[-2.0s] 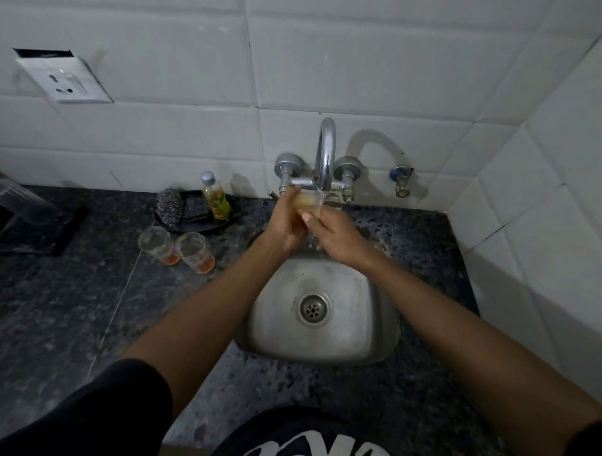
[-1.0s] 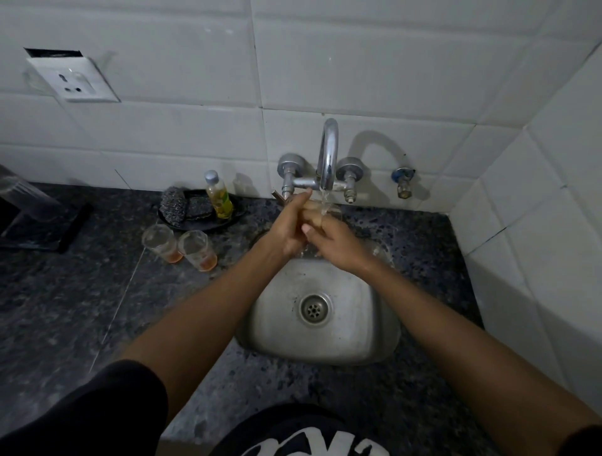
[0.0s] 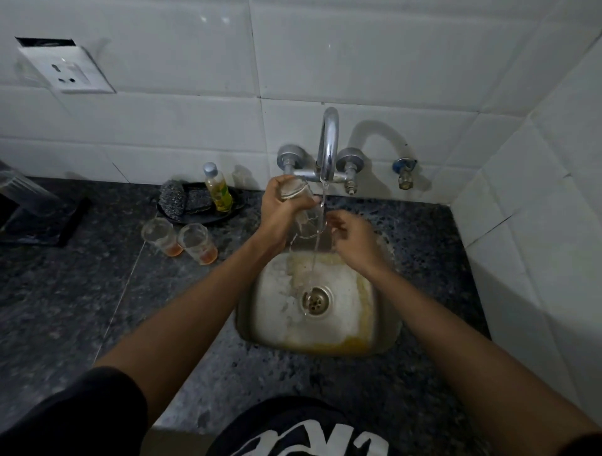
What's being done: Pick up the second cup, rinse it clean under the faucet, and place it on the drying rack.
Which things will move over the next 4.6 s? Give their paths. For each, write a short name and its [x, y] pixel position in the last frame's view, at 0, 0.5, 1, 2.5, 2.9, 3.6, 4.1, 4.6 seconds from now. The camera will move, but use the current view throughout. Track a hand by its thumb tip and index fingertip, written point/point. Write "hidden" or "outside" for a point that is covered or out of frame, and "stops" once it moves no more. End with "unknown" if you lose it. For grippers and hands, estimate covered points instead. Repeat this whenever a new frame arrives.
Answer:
clear drinking glass: [303, 207] [311, 212] [310, 207] [312, 213] [313, 211] [309, 217] [329, 220] [333, 225]
left hand: [313, 205]/[295, 184] [307, 191]/[319, 196] [310, 182]/[324, 189] [314, 182]/[325, 195] [314, 186]/[326, 195] [308, 194]/[304, 192] [317, 227]/[331, 194] [312, 228]/[322, 197]
right hand: [335, 229]/[327, 216] [331, 204]/[323, 188] [328, 199]/[320, 188] [323, 210]/[319, 192] [326, 204]/[320, 191] [315, 241]/[307, 216] [318, 235]/[330, 215] [319, 235]/[329, 219]

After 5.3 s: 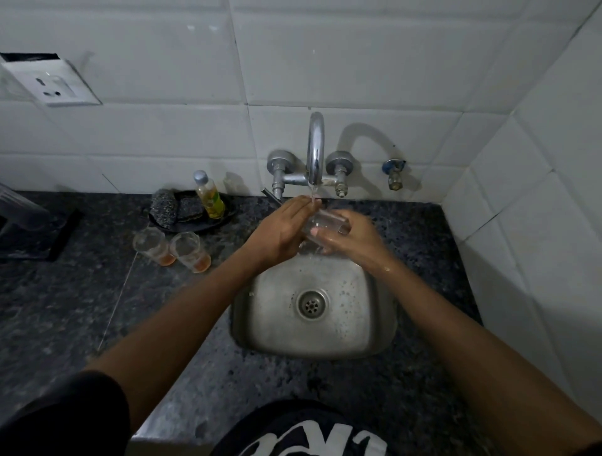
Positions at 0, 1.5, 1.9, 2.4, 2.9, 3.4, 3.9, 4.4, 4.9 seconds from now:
clear drinking glass: [326, 226] [324, 225] [324, 224] [316, 224] [303, 229] [303, 226] [309, 219] [312, 216] [306, 216]
left hand: [304, 226]/[312, 200] [308, 229]/[316, 200] [309, 228]/[317, 200] [307, 233]/[313, 208] [302, 213]/[321, 215] [302, 212]/[322, 215] [304, 210]/[319, 211] [311, 206]/[327, 210] [303, 209]/[315, 212]
right hand: [314, 236]/[323, 219] [312, 239]/[325, 214] [311, 241]/[327, 211] [315, 241]/[319, 207] [313, 237]/[312, 207] [327, 236]/[304, 225] [315, 237]/[312, 226] [329, 221]/[327, 222] [308, 237]/[311, 223]

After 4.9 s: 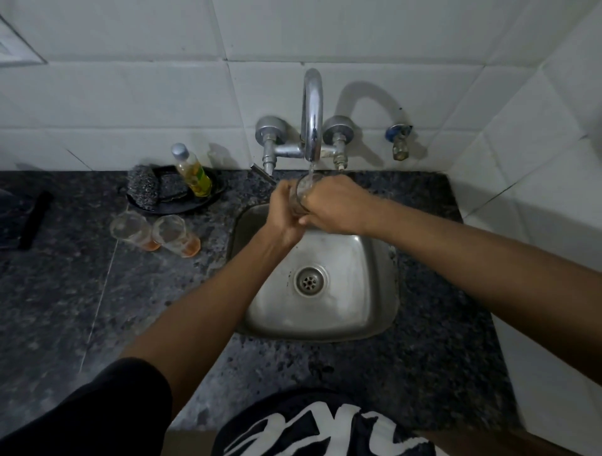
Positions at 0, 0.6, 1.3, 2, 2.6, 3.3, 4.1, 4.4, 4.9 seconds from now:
clear drinking glass: [302, 195] [307, 208] [305, 214] [305, 213] [303, 209] [307, 219] [310, 210] [310, 210] [312, 202]
left hand: [298, 186]/[312, 189] [303, 193]/[318, 202] [306, 195]/[319, 206] [302, 196]/[320, 205] [300, 192]/[322, 204] [307, 190]/[307, 204] [273, 161]/[260, 165] [270, 163]/[266, 164] [271, 166]/[267, 165]
right hand: [305, 219]/[309, 202] [327, 219]/[317, 211] [321, 226]/[311, 221] [326, 219]/[313, 212] [326, 222]/[311, 219] [299, 237]/[316, 215] [296, 236]/[307, 197] [296, 235]/[307, 199] [295, 229]/[309, 192]

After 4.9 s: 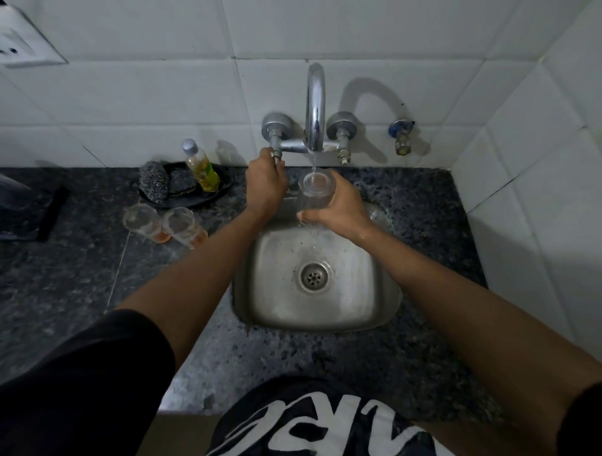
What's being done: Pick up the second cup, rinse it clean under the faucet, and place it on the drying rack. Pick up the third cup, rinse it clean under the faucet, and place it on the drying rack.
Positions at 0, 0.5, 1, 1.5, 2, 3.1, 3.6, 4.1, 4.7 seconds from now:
clear drinking glass: [315, 194] [322, 199] [317, 195] [313, 198] [297, 204] outside outside stops
left hand: [277, 160]/[272, 159] [280, 187]/[264, 156] [280, 197]/[266, 172] [279, 197]/[265, 172] [266, 207]/[248, 178] outside [6, 268]/outside [6, 268]/outside [79, 252]/[59, 241]
right hand: [299, 219]/[312, 184] [303, 224]/[320, 188] [294, 215]/[318, 182] [293, 218]/[314, 185] [281, 229]/[301, 192] outside outside outside [35, 194]/[38, 176]

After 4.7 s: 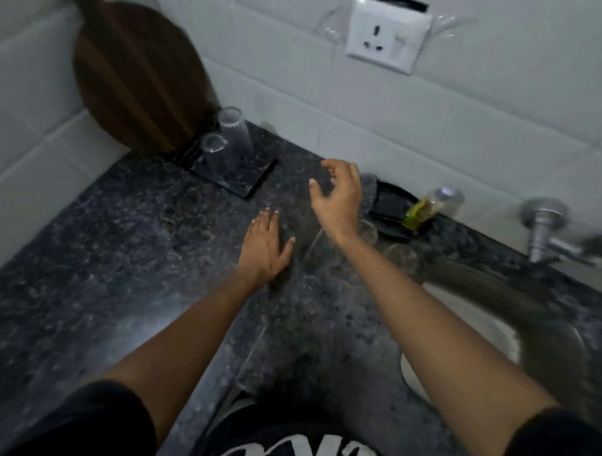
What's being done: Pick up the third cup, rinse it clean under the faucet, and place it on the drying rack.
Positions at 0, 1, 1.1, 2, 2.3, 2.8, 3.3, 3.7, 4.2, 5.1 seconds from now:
clear drinking glass: [401, 260] [409, 268] [430, 276] outside outside outside outside [594, 307] [588, 303] [600, 300]
chrome faucet lever: [540, 264] [540, 264] [540, 264] [550, 258] [541, 256] [534, 255] [583, 281] stops
left hand: [293, 238]/[273, 214] [359, 306]/[338, 271] [372, 310]/[353, 274] [561, 254]/[531, 271] [544, 252]/[533, 268] [532, 247]/[524, 261] [584, 291]/outside [583, 280]/[597, 305] [562, 280]/[593, 301] [598, 267]/outside
right hand: [313, 182]/[323, 167] [392, 278]/[422, 249] [414, 287]/[444, 262] [596, 316]/outside [596, 316]/outside outside outside outside outside/[600, 318] outside/[594, 311]

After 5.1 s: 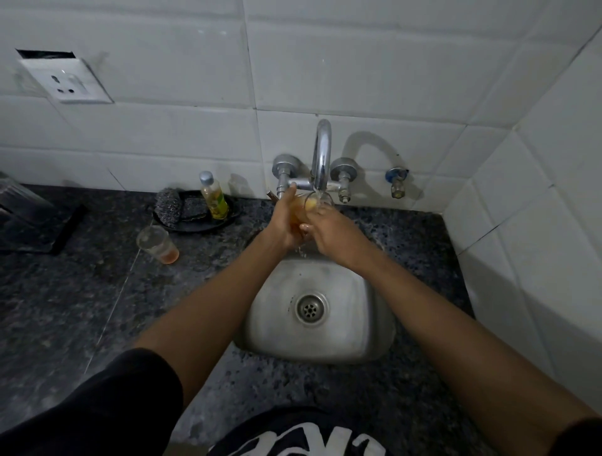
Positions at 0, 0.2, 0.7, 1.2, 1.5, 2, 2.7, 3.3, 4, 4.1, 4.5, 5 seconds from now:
clear drinking glass: [310, 208] [305, 208] [314, 210] [315, 213] [315, 214] [302, 218] [306, 226] [296, 209] [307, 221] stops
left hand: [300, 186]/[323, 206] [296, 191]/[313, 201] [305, 195]/[319, 205] [306, 194]/[322, 203] [309, 190]/[327, 207] [300, 206]/[306, 214] [301, 208]/[298, 208] [308, 205]/[291, 185] [304, 197]/[320, 207] [307, 197]/[316, 207] [308, 190]/[321, 205] [308, 197]/[311, 207]
right hand: [303, 224]/[300, 217] [304, 215]/[300, 216] [311, 226]/[304, 219] [312, 234]/[307, 225] [312, 235]/[312, 227] [303, 216]/[294, 213] [331, 223]/[325, 237] [323, 237]/[321, 233] [322, 217]/[313, 203] [321, 222]/[312, 209] stops

